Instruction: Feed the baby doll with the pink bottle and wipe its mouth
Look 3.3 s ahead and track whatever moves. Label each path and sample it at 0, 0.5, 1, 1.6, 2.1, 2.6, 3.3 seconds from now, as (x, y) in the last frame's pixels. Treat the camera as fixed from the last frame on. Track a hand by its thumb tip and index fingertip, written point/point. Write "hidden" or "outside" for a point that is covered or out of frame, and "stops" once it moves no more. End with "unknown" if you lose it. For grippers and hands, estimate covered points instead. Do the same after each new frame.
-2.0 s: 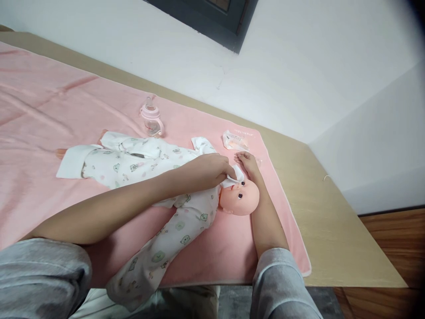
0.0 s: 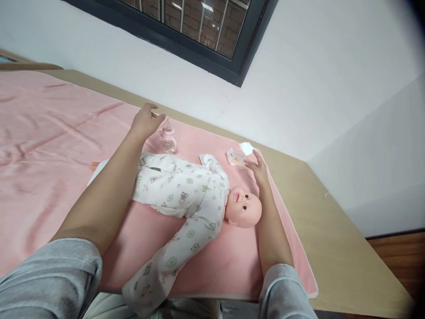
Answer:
pink baby bottle: (168, 138) (168, 138) (168, 139) (168, 139) (168, 139) (167, 137) (216, 139)
white folded wipe: (246, 148) (243, 157) stops
clear bottle cap: hidden hidden hidden (259, 173) (259, 174) (260, 176) (270, 144)
right hand: (248, 162)/(252, 151) (254, 168)/(252, 164) (256, 175)/(261, 167) (256, 178)/(263, 170) (256, 177)/(263, 170) (256, 177)/(268, 174) (261, 152)/(277, 133)

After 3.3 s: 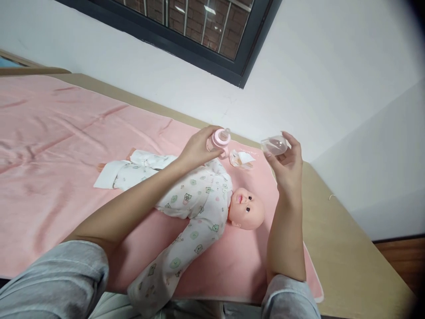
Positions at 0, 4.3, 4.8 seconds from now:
pink baby bottle: (219, 141) (270, 172) (271, 172)
clear bottle cap: (274, 145) (278, 166) (279, 165)
right hand: (265, 154)/(280, 134) (286, 174)/(284, 172) (271, 170)/(288, 166)

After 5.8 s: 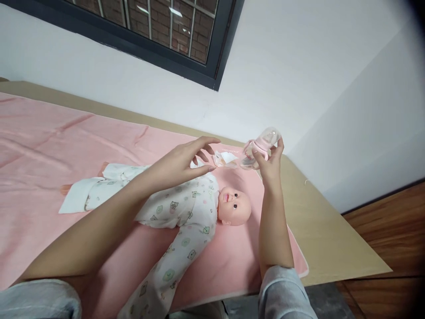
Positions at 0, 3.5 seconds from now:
pink baby bottle: (259, 149) (149, 149)
clear bottle cap: (271, 136) (247, 176)
left hand: (215, 168)/(221, 145) (151, 153)/(138, 135)
right hand: (254, 151)/(279, 133) (252, 171)/(260, 170)

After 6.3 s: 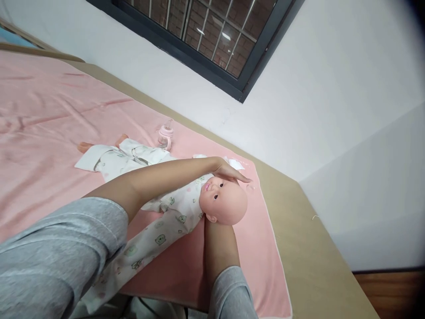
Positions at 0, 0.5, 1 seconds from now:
left hand: (251, 186)/(242, 203) (250, 194)/(241, 209) (235, 162)/(232, 164)

